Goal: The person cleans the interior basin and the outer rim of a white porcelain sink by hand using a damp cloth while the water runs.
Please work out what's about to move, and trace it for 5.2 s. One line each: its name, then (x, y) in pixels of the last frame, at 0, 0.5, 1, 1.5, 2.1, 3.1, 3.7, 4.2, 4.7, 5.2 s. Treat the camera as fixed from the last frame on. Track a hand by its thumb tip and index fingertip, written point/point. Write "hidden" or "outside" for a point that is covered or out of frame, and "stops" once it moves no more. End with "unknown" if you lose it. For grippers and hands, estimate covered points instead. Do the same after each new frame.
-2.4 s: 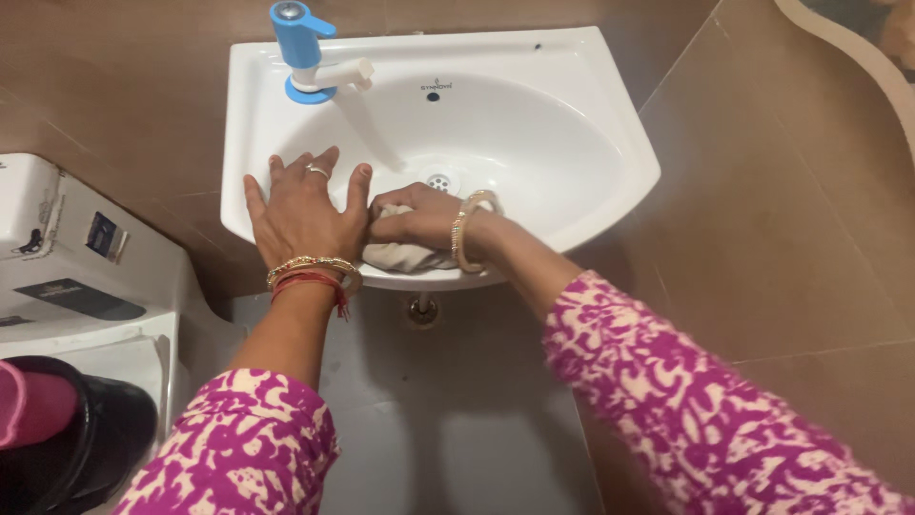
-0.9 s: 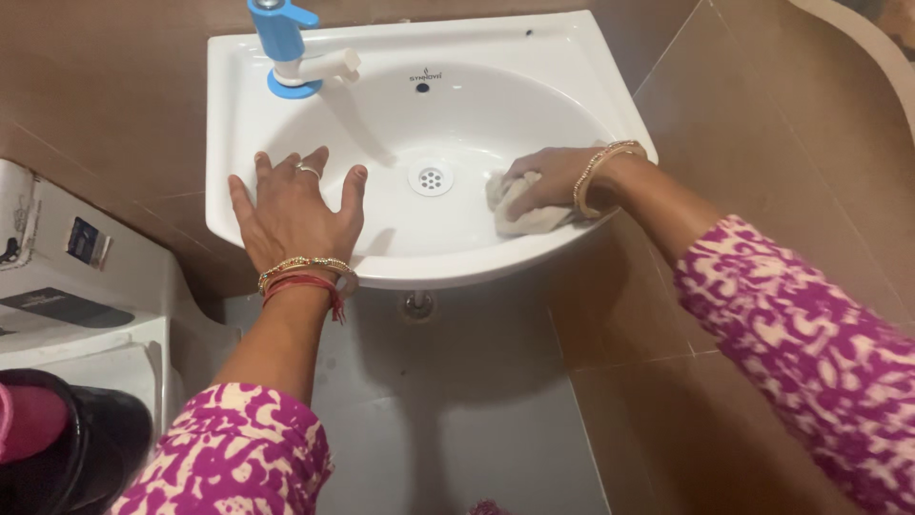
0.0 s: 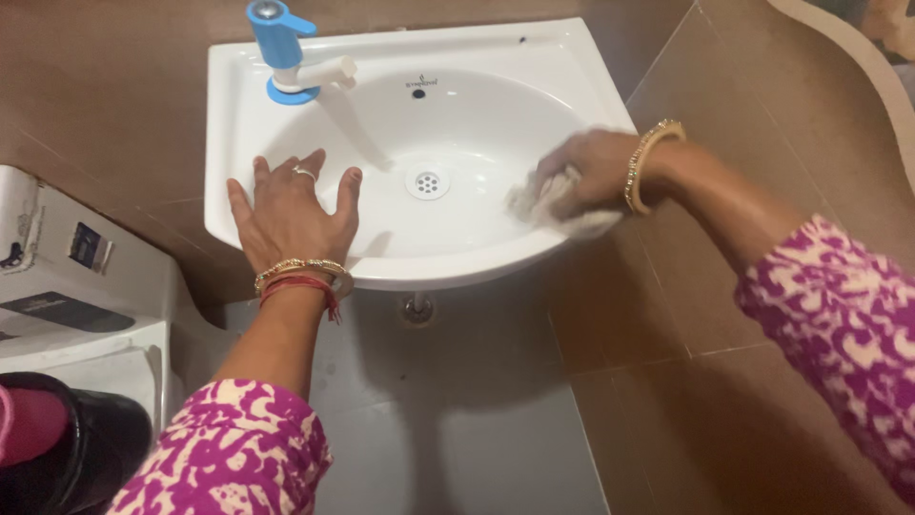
beige cleaning cloth: (562, 202) (530, 104) (544, 183) (378, 250) (491, 214) (453, 141) (402, 223) (342, 165) (415, 209) (385, 225)
left hand: (354, 173)/(315, 158) (350, 173)/(313, 154) (353, 174)/(315, 156) (350, 172)/(309, 155) (355, 178)/(315, 159) (347, 168)/(307, 151) (348, 166)/(298, 142) (354, 166)/(285, 126) (347, 164)/(289, 136) (351, 169)/(288, 136)
right hand: (553, 221)/(537, 194) (541, 154)/(515, 101) (530, 201)/(554, 156) (362, 257)/(390, 218) (477, 206)/(496, 185) (440, 160)/(441, 105) (364, 207)/(339, 200) (344, 240)/(314, 189) (377, 173)/(368, 182) (375, 240)/(348, 212)

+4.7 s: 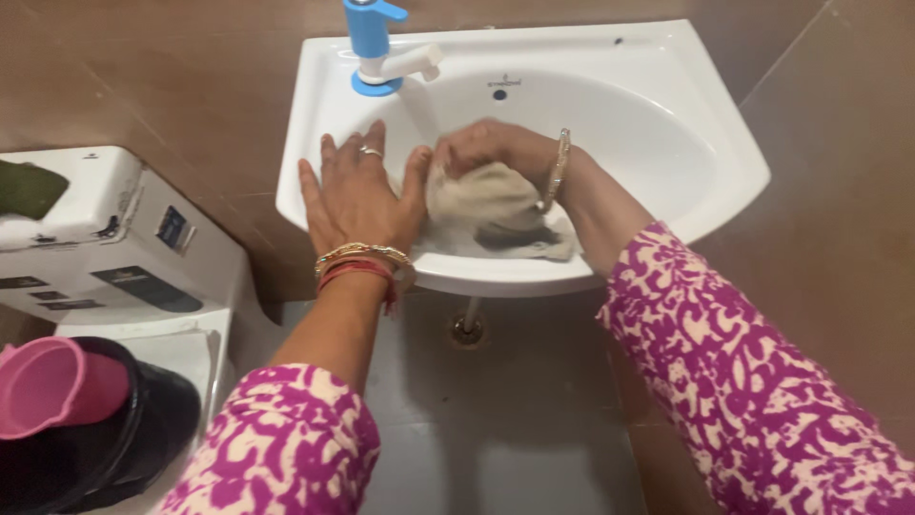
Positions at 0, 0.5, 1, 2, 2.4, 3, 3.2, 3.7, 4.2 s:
beige cleaning cloth: (489, 207) (454, 222) (474, 153) (537, 159) (455, 196) (532, 163) (497, 166) (484, 224) (517, 166)
left hand: (429, 154)/(373, 123) (432, 159)/(371, 123) (423, 154)/(364, 122) (433, 157)/(376, 125) (436, 160)/(379, 128) (437, 159)/(384, 131) stops
right hand: (454, 167)/(444, 176) (445, 237)/(418, 206) (462, 120)/(465, 119) (576, 203)/(547, 166) (454, 246)/(441, 186) (527, 160)/(535, 123) (497, 178)/(484, 141) (475, 246)/(468, 208) (542, 201)/(523, 156)

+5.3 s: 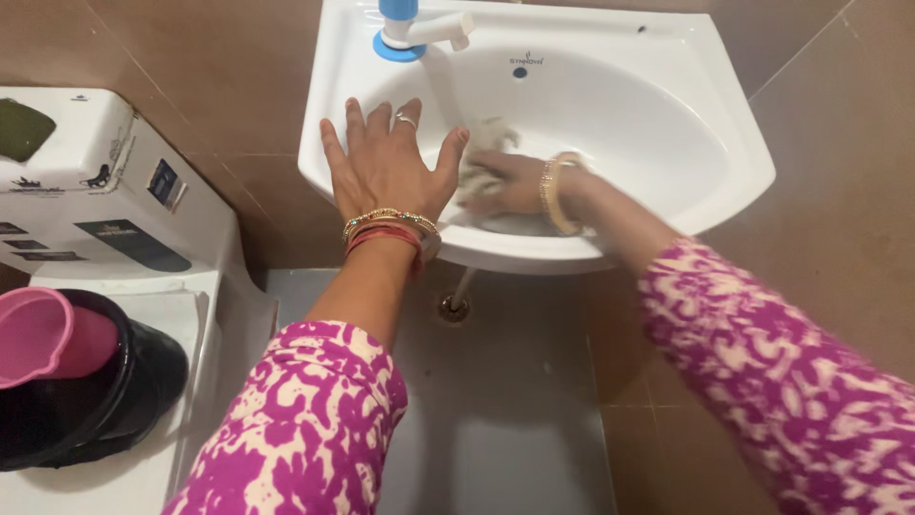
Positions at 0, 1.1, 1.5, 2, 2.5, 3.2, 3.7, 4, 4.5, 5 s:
beige cleaning cloth: (489, 172) (608, 179) (547, 179) (506, 141) (494, 215) (410, 68) (485, 199) (597, 204) (473, 139) (599, 174)
left hand: (460, 132)/(409, 100) (462, 133)/(410, 104) (461, 131)/(409, 106) (466, 129)/(410, 101) (470, 127)/(411, 95) (467, 110)/(396, 45) (473, 114)/(396, 52) (472, 118)/(398, 67) (469, 122)/(402, 78) (473, 118)/(404, 75)
right hand: (470, 211)/(471, 160) (611, 225)/(622, 192) (561, 169)/(539, 159) (486, 195)/(523, 119) (451, 215)/(431, 193) (417, 115)/(428, 62) (499, 213)/(459, 193) (651, 211)/(621, 219) (508, 173)/(468, 166) (626, 222)/(617, 175)

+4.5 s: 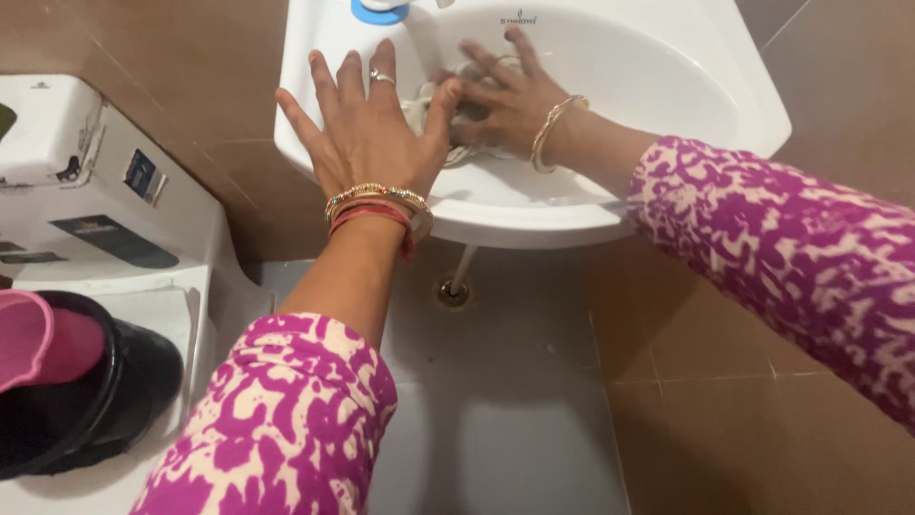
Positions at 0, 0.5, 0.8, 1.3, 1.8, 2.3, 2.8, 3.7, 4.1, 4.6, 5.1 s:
beige cleaning cloth: (460, 112) (594, 143) (550, 152) (503, 189) (565, 191) (507, 186) (505, 183) (455, 191) (643, 161) (466, 169) (624, 142)
left hand: (453, 89)/(379, 45) (457, 85)/(381, 41) (454, 86)/(379, 48) (453, 85)/(383, 51) (447, 91)/(387, 64) (445, 89)/(387, 70) (438, 91)/(385, 79) (431, 87)/(381, 74) (440, 92)/(393, 82) (432, 86)/(387, 88) (429, 94)/(392, 91)
right hand: (498, 147)/(457, 141) (623, 193)/(613, 144) (563, 144)/(551, 123) (498, 250)/(461, 170) (595, 256)/(556, 194) (503, 254)/(489, 183) (528, 246)/(510, 182) (442, 234)/(429, 177) (657, 229)/(632, 153) (427, 206)/(423, 163) (640, 167)/(642, 148)

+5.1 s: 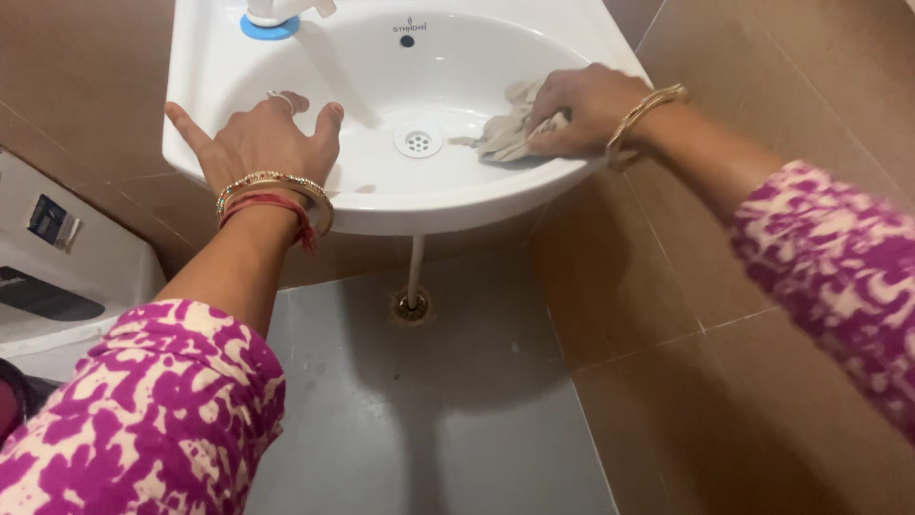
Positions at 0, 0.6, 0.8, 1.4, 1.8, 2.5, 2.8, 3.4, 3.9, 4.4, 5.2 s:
beige cleaning cloth: (518, 132) (369, 166) (422, 172) (379, 166) (437, 168) (368, 160) (414, 178) (374, 179) (443, 166) (505, 155) (476, 180)
left hand: (329, 110)/(299, 113) (342, 121)/(296, 114) (351, 135)/(306, 118) (371, 127)/(352, 124) (474, 178)/(444, 144) (423, 212)/(417, 178) (422, 205)/(399, 172) (355, 145)/(322, 116) (355, 140)/(322, 108) (369, 153)/(328, 118) (357, 162)/(338, 177)
right hand: (536, 152)/(541, 136) (343, 194)/(348, 179) (450, 189)/(452, 174) (352, 200)/(350, 137) (493, 252)/(485, 196) (485, 257)/(484, 207) (489, 254)/(488, 211) (453, 180)/(455, 143) (337, 192)/(352, 170) (525, 194)/(523, 159) (491, 205)/(489, 193)

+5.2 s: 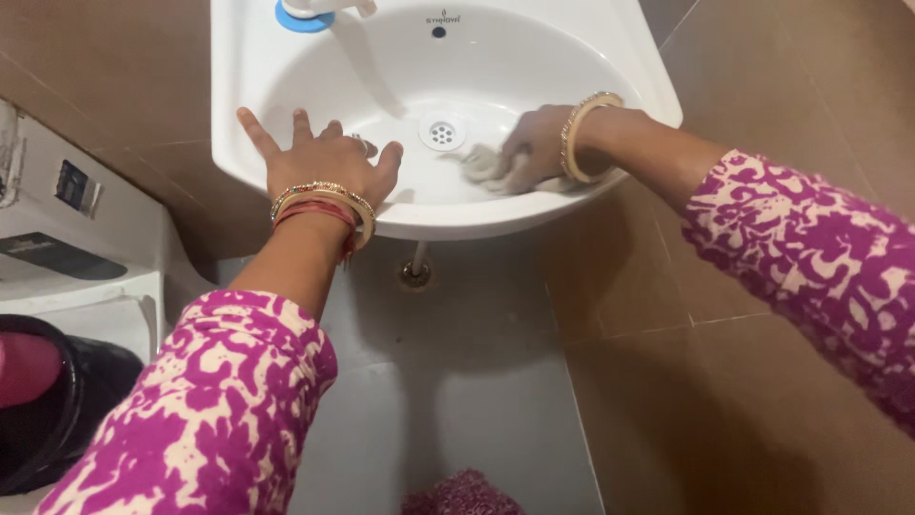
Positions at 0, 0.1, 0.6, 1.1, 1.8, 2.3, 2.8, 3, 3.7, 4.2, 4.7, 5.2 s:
beige cleaning cloth: (500, 169) (523, 139) (441, 193) (566, 161) (507, 179) (539, 175) (500, 184) (498, 180) (488, 180) (483, 180) (478, 177) (488, 195)
left hand: (387, 142)/(363, 152) (385, 142)/(363, 153) (383, 134)/(365, 147) (394, 126)/(368, 131) (393, 138)/(361, 131) (434, 255)/(423, 186) (437, 249)/(436, 183) (451, 240)/(432, 121) (432, 168)/(389, 106) (423, 158)/(394, 109) (424, 159)/(400, 109) (410, 153)/(403, 107)
right hand: (511, 193)/(507, 181) (550, 171)/(544, 168) (406, 214)/(407, 194) (571, 222)/(547, 160) (515, 229)/(503, 171) (539, 222)/(538, 163) (495, 234)/(494, 174) (491, 224)/(487, 168) (484, 225)/(484, 167) (482, 224)/(483, 163) (484, 230)/(479, 168) (433, 176)/(451, 189)

